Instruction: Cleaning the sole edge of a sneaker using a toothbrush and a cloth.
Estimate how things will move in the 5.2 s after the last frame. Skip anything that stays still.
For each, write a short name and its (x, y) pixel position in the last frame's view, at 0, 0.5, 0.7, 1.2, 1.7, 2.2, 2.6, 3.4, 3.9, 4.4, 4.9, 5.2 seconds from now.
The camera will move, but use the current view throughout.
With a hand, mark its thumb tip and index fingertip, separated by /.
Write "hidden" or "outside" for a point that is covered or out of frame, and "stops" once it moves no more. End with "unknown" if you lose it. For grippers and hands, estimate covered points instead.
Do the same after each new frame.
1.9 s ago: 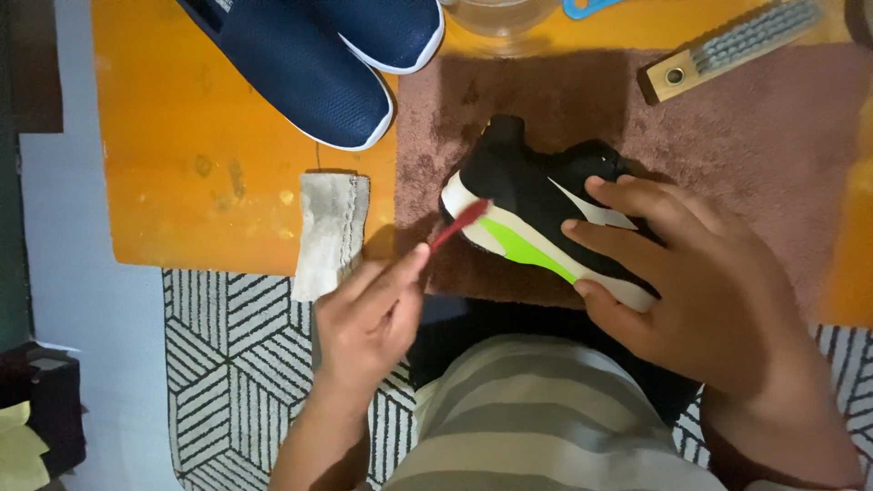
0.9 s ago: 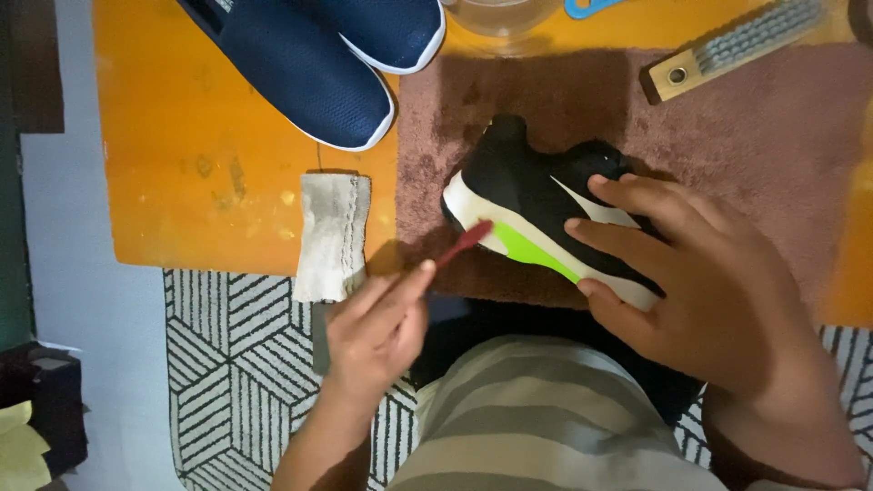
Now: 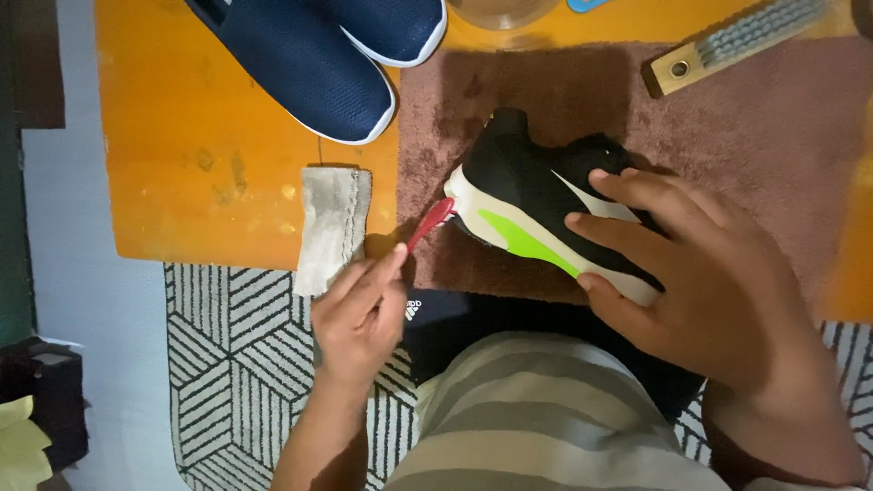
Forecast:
red toothbrush: (417, 235) (452, 261) (453, 252) (456, 238) (496, 264) (466, 253) (470, 258) (473, 256) (440, 240) (444, 255) (412, 222) (419, 227)
left hand: (390, 272)/(395, 255) (407, 283)/(431, 275) (415, 277)/(428, 265) (415, 268)/(432, 252) (457, 283)/(468, 271) (437, 283)/(441, 267) (433, 281)/(445, 271) (433, 282)/(447, 269) (406, 266)/(418, 257) (406, 278)/(419, 270) (393, 263)/(396, 239) (395, 268)/(398, 243)

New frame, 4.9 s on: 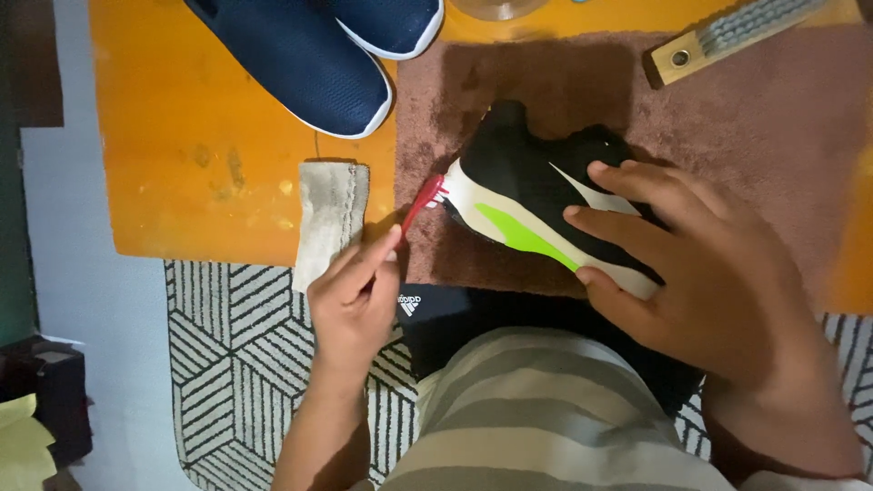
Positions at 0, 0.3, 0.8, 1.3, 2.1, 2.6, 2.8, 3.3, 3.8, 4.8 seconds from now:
red toothbrush: (411, 218) (417, 223) (420, 215) (442, 230) (421, 215) (453, 240) (427, 218) (457, 242) (430, 220) (444, 232)
left hand: (391, 259)/(394, 235) (393, 265)/(396, 239) (398, 261)/(401, 232) (408, 272)/(417, 246) (395, 259)/(403, 232) (418, 270)/(428, 256) (400, 260)/(406, 236) (421, 268)/(432, 255) (402, 259)/(409, 240) (413, 265)/(420, 252)

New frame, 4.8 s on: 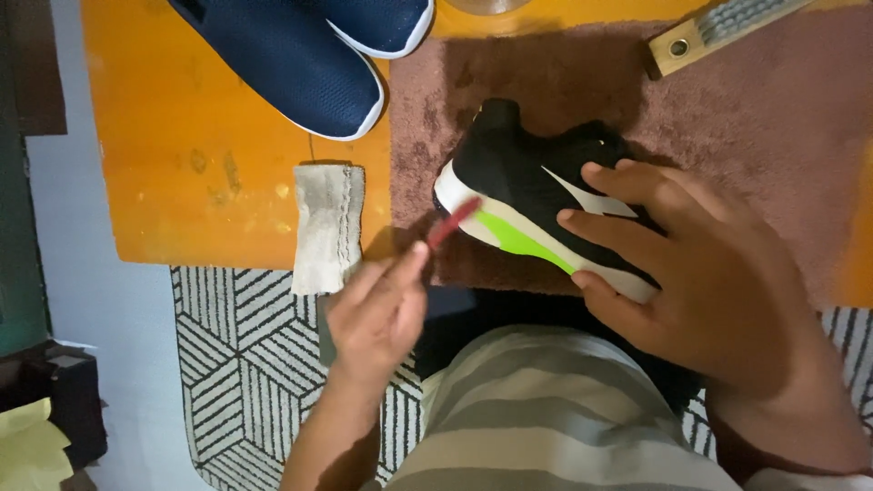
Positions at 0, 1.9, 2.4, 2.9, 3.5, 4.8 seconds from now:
red toothbrush: (438, 235) hidden hidden hidden (406, 179) (507, 297)
black sneaker with white and green sole: (562, 210) (573, 228) (576, 230) (576, 232) (570, 226) (566, 235)
left hand: (408, 268)/(413, 256) outside unknown
right hand: (579, 268)/(568, 222) (579, 288)/(566, 237) (579, 290)/(565, 241) (580, 291)/(567, 242) (574, 299)/(561, 241) (625, 260)/(568, 242)

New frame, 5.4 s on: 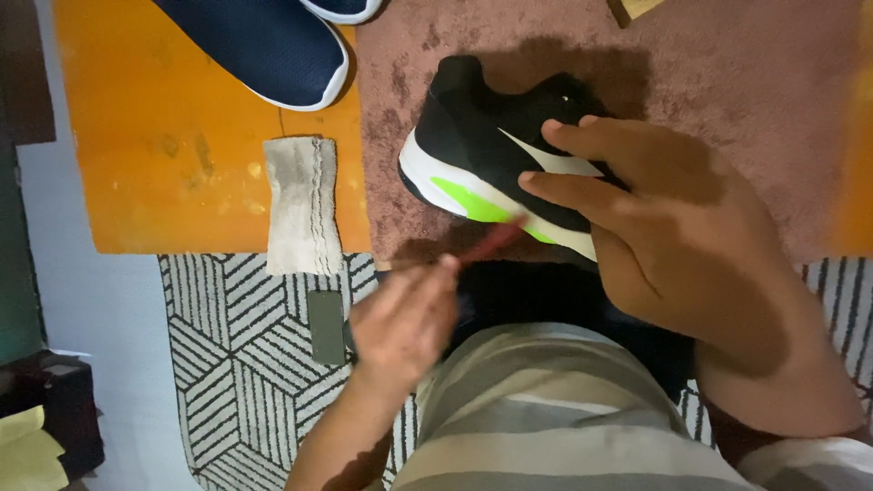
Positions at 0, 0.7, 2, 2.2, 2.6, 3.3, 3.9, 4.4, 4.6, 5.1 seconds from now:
red toothbrush: (473, 254) (493, 264) (494, 263) (451, 237) (492, 261) (485, 253) (469, 246) (481, 250) (504, 264) (442, 233)
left hand: (455, 278)/(453, 277) (468, 286)/(463, 291) (463, 274)/(462, 276) (435, 266)/(432, 252) (465, 272)/(461, 274) (455, 266)/(450, 262) (443, 270)/(443, 263) (447, 270)/(462, 272) (465, 279)/(470, 277) (426, 260)/(422, 252)
right hand: (593, 195)/(536, 179) (592, 199)/(533, 183) (596, 190)/(532, 180) (596, 191)/(531, 178) (595, 189)/(531, 178) (600, 190)/(533, 181) (604, 189)/(535, 177) (614, 186)/(527, 177) (604, 194)/(534, 180) (604, 191)/(534, 179)

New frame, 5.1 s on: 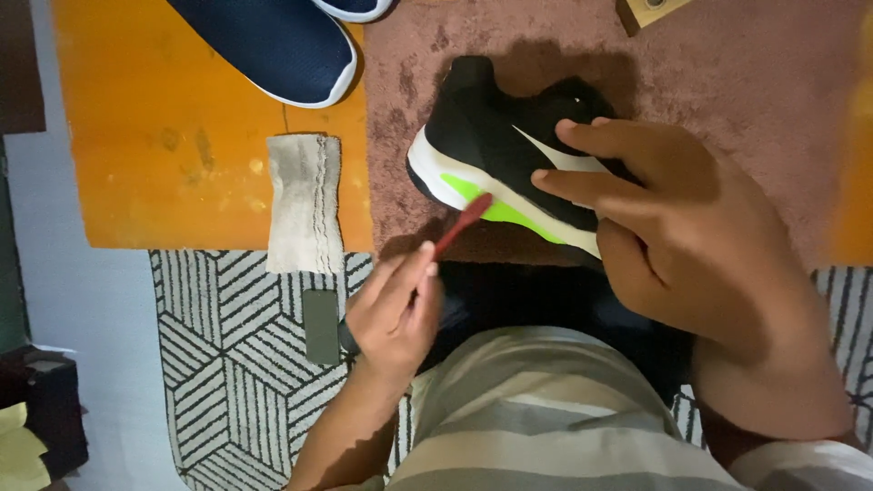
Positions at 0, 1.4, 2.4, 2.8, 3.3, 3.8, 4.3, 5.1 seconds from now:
red toothbrush: (449, 236) (441, 242) (495, 262) (486, 258) (410, 222) (389, 210) (395, 216) (374, 187)
left hand: (431, 263)/(430, 255) (415, 262)/(415, 253) (468, 275)/(461, 281) (455, 272)/(454, 265) (400, 255)/(393, 241) (378, 245)/(370, 228) (380, 246)/(379, 226) (360, 224)/(359, 199)
right hand: (615, 198)/(545, 185) (620, 201)/(539, 183) (613, 196)/(543, 184) (611, 196)/(542, 184) (611, 201)/(541, 190) (603, 212)/(536, 200) (608, 211)/(537, 193) (604, 207)/(538, 186)

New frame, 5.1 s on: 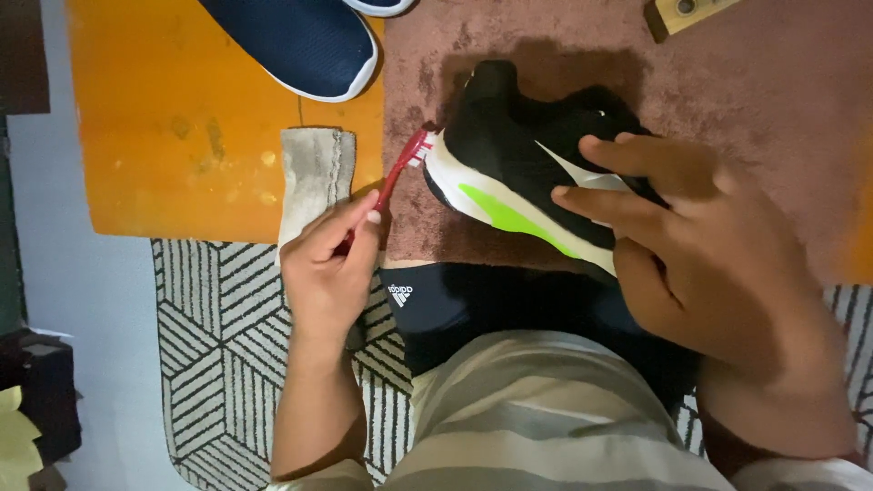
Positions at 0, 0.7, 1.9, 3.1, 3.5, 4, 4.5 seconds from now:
red toothbrush: (389, 185) (404, 220) (426, 234) (414, 224) (430, 245) (411, 227) (398, 209)
left hand: (373, 223)/(374, 197) (383, 247)/(384, 228) (393, 255)/(395, 243) (394, 247)/(393, 234) (399, 257)/(403, 249) (393, 254)/(397, 246) (385, 240)/(383, 224)
right hand: (629, 217)/(561, 193) (631, 219)/(563, 193) (629, 213)/(562, 194) (626, 207)/(568, 192) (625, 220)/(563, 193) (642, 221)/(560, 194) (656, 219)/(560, 180)

